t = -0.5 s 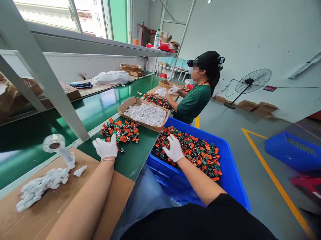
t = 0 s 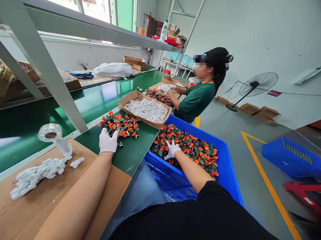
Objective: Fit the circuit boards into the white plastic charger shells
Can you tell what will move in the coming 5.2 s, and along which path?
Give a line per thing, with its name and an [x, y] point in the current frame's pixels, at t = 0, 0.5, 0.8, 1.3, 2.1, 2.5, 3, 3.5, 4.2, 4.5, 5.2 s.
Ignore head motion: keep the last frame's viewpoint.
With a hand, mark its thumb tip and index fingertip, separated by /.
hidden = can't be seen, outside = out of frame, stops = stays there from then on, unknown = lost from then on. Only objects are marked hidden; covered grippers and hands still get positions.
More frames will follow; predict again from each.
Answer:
handful of orange and green circuit boards: hidden hidden hidden hidden [171, 154] [170, 154] [173, 156] [182, 145] [135, 129] hidden hidden
right hand: [165, 160]/[167, 141] [167, 157]/[170, 141] [167, 156]/[169, 142] [168, 158]/[170, 146] [169, 153]/[171, 150] [169, 154]/[171, 151] [169, 152]/[171, 151] [179, 137]/[178, 138] [131, 131]/[139, 122] [128, 133]/[139, 123] [138, 138]/[149, 127]

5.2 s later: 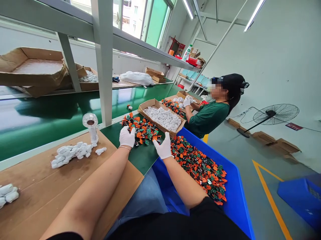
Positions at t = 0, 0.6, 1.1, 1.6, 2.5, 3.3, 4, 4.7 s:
handful of orange and green circuit boards: hidden hidden hidden hidden [168, 155] [161, 137] [153, 118] hidden
right hand: [154, 140]/[166, 132] [160, 145]/[167, 135] [173, 171]/[176, 153] [168, 160]/[168, 143] [169, 162]/[169, 155] unknown

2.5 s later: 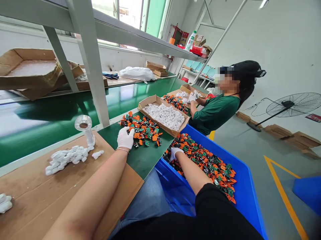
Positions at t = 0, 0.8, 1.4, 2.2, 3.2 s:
handful of orange and green circuit boards: [171, 154] [162, 136] [153, 117] hidden hidden

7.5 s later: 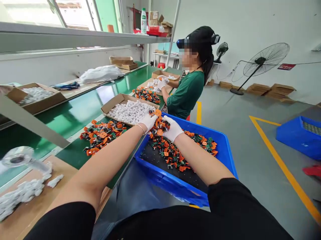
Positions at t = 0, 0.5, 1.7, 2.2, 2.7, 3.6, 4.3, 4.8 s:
pile of orange and green circuit boards: [102, 135] [102, 135] [102, 138] [98, 142] [101, 144] [101, 143] [103, 142] [105, 141]
double handful of orange and green circuit boards: [159, 125] [107, 138] hidden hidden hidden hidden hidden hidden
left hand: [161, 116]/[156, 120] [106, 132]/[102, 133] [103, 162]/[83, 152] [105, 162]/[84, 149] [104, 163]/[87, 149] [99, 159]/[79, 149] [81, 148]/[75, 142] [91, 122]/[87, 121]
right hand: [163, 117]/[160, 117] [108, 132]/[112, 128] [106, 149]/[116, 132] [83, 143]/[87, 128] [60, 133]/[63, 129] [94, 142]/[92, 132] [151, 172]/[154, 163] [155, 169]/[153, 164]

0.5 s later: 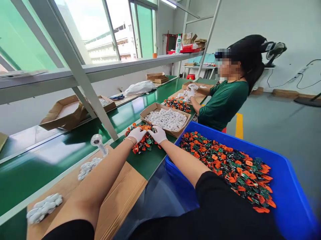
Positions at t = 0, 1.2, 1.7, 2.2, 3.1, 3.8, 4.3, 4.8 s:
left hand: [147, 130]/[143, 131] [141, 155]/[128, 143] [143, 155]/[129, 142] [142, 156]/[131, 142] [139, 151]/[126, 141] [129, 140]/[126, 135] [134, 122]/[131, 121] unknown
right hand: [148, 130]/[151, 128] [145, 144]/[153, 132] [132, 136]/[134, 125] [115, 128]/[117, 125] [141, 135]/[139, 128] [181, 176]/[184, 168] [185, 174]/[182, 168] [179, 174]/[182, 165]

